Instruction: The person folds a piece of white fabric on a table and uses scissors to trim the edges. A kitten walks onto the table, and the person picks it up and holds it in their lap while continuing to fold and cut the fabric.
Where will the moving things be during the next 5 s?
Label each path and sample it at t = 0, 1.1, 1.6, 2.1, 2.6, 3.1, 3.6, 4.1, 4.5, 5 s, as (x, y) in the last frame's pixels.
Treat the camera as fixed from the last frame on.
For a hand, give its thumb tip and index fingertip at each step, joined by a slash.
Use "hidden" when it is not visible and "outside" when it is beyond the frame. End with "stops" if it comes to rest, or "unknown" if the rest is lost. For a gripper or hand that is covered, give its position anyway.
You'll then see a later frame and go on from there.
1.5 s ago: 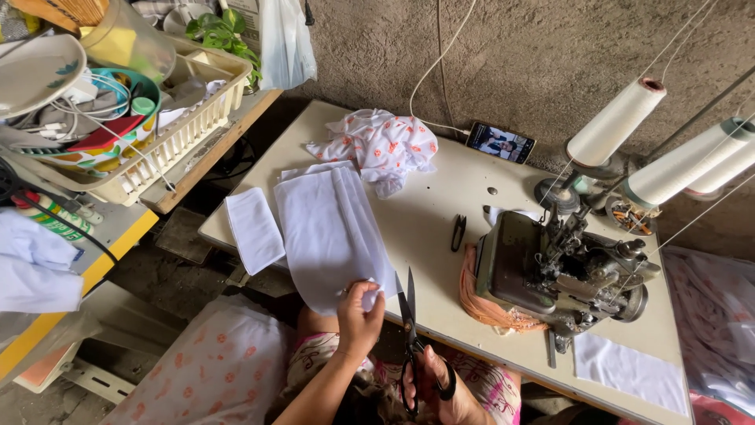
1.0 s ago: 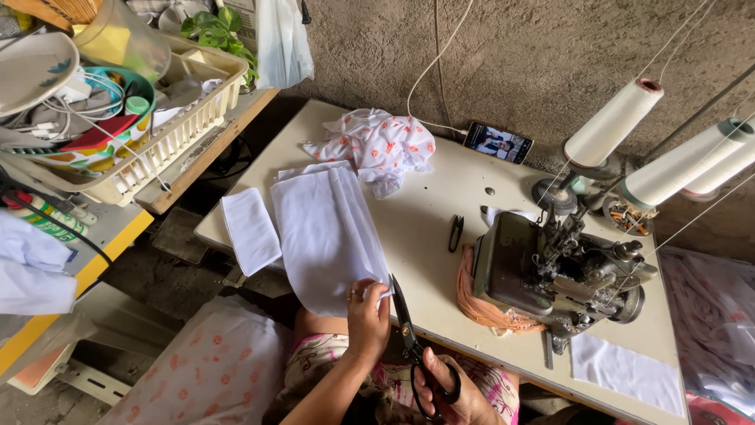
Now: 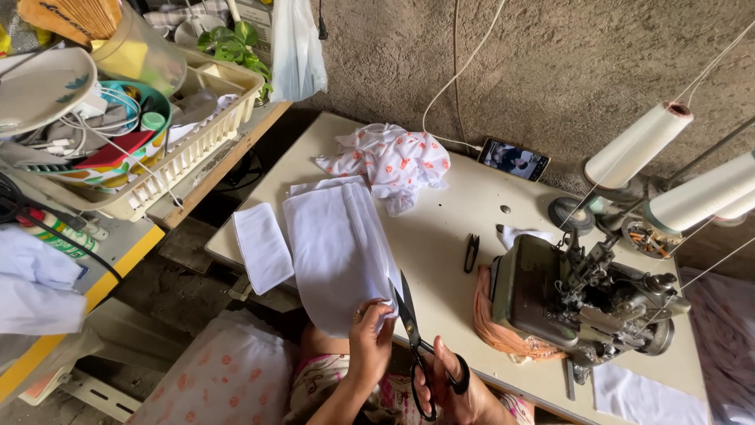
large black scissors: (413, 334) (400, 299) (381, 266) (368, 241) (362, 226) (360, 202) (444, 277) (458, 311) stops
white fabric piece: (341, 257) (339, 259) (335, 259) (332, 259) (331, 259) (331, 260) (338, 261) (337, 258) (355, 218) (367, 265)
left hand: (394, 318)/(393, 312) (389, 319)/(391, 316) (383, 323)/(383, 320) (379, 325)/(379, 322) (380, 327)/(379, 324) (379, 326)/(379, 320) (384, 313)/(388, 301) (342, 319)/(344, 298) (285, 193)/(287, 183) (291, 170)/(302, 162)
right hand: (437, 336)/(421, 382) (421, 302)/(403, 340) (404, 263)/(396, 298) (388, 238)/(386, 258) (382, 218)/(380, 245) (370, 207)/(381, 230) (433, 307)/(450, 302) (391, 276)/(372, 278) (428, 196)/(448, 190) (447, 162)/(450, 158)

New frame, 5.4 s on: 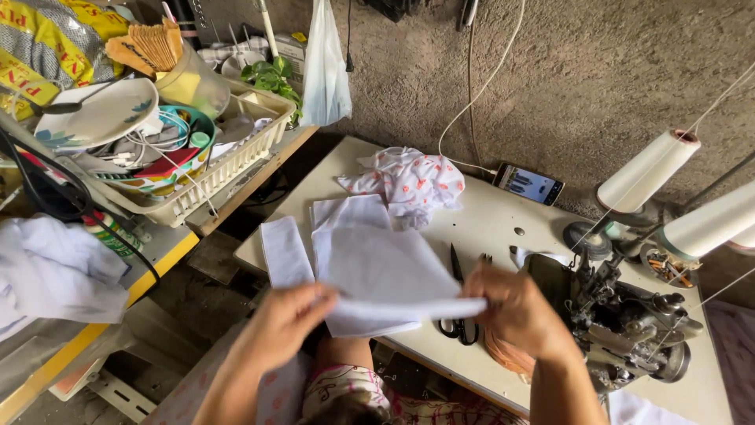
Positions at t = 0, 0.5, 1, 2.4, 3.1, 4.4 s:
white fabric piece: (383, 277) (382, 291) (382, 291) (365, 307) (371, 243) (373, 289)
left hand: (333, 304)/(346, 302) (342, 249)/(339, 256) (346, 261)/(339, 262) (336, 281)/(342, 272) (317, 249)/(325, 235) (369, 274)/(353, 252)
right hand: (475, 307)/(467, 311) (422, 262)/(430, 260) (416, 262)/(426, 255) (420, 364)/(421, 356) (433, 246)/(422, 217) (374, 274)/(390, 247)

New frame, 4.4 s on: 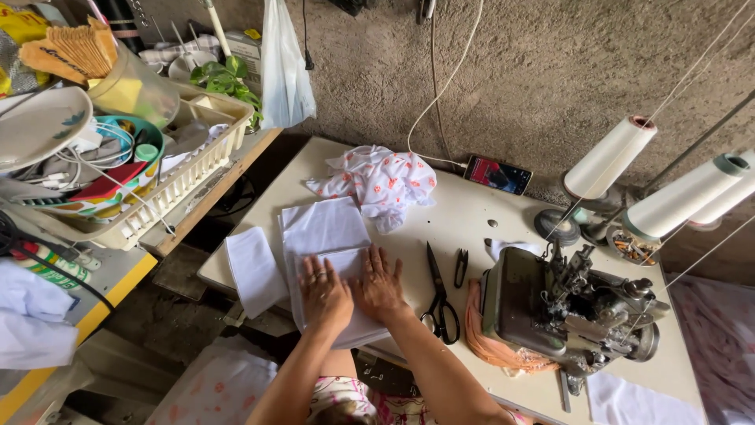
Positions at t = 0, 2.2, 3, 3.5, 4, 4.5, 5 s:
large black scissors: (439, 288) (517, 400) (453, 405) (451, 392) (456, 390) (439, 384) (424, 368)
left hand: (344, 281)/(326, 259) (373, 319)/(372, 318) (373, 322)/(373, 320) (378, 326)/(376, 324) (385, 326)/(376, 290) (379, 328)/(383, 295) (377, 329)/(379, 295)
right hand: (350, 280)/(364, 250) (460, 412)/outside (438, 399)/outside (433, 381)/outside (441, 378)/(413, 424) (430, 371)/(401, 413) (431, 357)/(401, 397)

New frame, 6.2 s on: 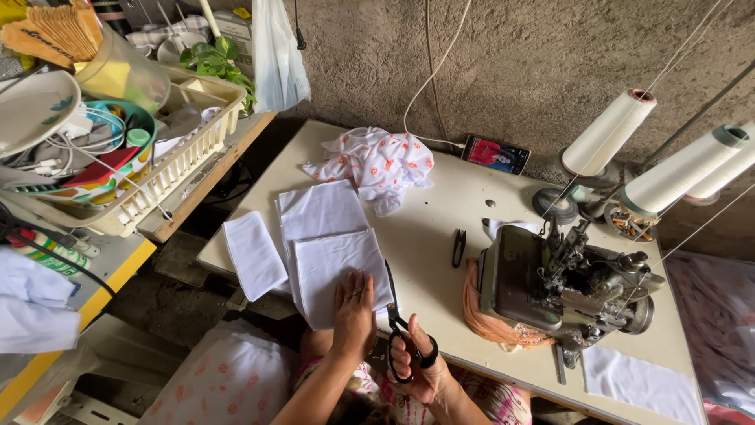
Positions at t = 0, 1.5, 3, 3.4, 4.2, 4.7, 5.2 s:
large black scissors: (394, 318) (389, 306) (403, 305) (397, 287) (424, 261) (429, 253) (429, 253)
white fabric piece: (341, 274) (341, 276) (357, 289) (355, 289) (360, 289) (393, 328) (383, 307)
left hand: (363, 297)/(368, 275) (351, 299)/(362, 278) (375, 328)/(372, 302) (370, 323)/(373, 302) (349, 296)/(359, 280) (354, 311)/(370, 317) (322, 294)/(330, 283)
right hand: (413, 314)/(405, 348) (410, 299)/(386, 341) (413, 305)/(404, 336) (417, 284)/(389, 322) (414, 289)/(431, 285) (442, 331)/(450, 325) (426, 288)/(430, 287)

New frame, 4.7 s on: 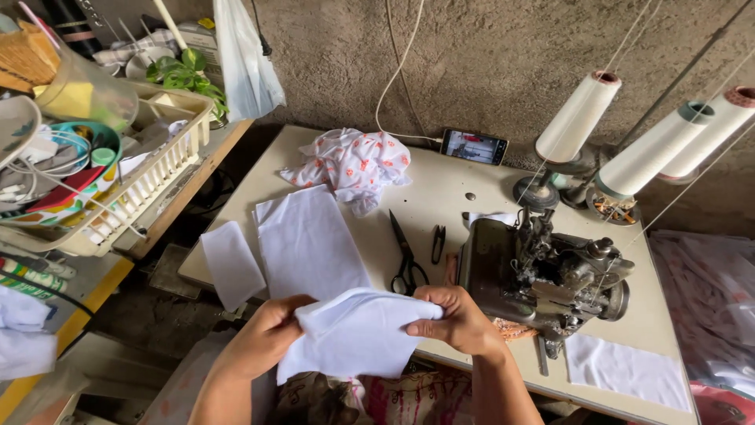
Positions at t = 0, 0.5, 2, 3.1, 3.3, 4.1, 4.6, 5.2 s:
white fabric piece: (357, 333) (353, 311) (331, 276) (341, 295) (342, 287) (339, 281) (339, 282) (346, 278)
left hand: (316, 318)/(334, 323) (291, 302)/(302, 290) (356, 294)/(357, 296) (293, 327)/(306, 314) (298, 298)/(298, 294) (307, 282)/(293, 262) (348, 280)/(342, 262) (341, 286)/(333, 268)
right hand: (407, 332)/(416, 325) (392, 289)/(397, 288) (390, 297)/(384, 273) (391, 300)/(383, 299) (387, 285)/(388, 283) (368, 261)/(381, 258) (348, 277)/(360, 246) (410, 298)/(424, 287)

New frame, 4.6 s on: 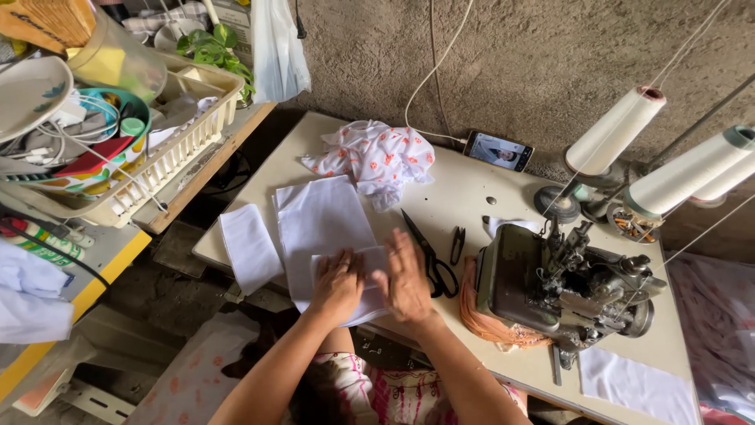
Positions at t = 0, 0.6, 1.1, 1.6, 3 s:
large black scissors: (427, 251) (432, 264) (430, 341) (470, 352) (448, 346)
white fabric piece: (359, 275) (364, 271) (366, 280) (383, 247) (382, 244)
left hand: (366, 274)/(361, 255) (359, 279)/(351, 260) (358, 265)/(367, 245) (379, 252)/(363, 214) (393, 267)/(364, 213)
right hand: (370, 270)/(383, 241) (427, 297)/(441, 287) (445, 355)/(433, 381) (510, 401)/(470, 408) (504, 366)/(445, 381)

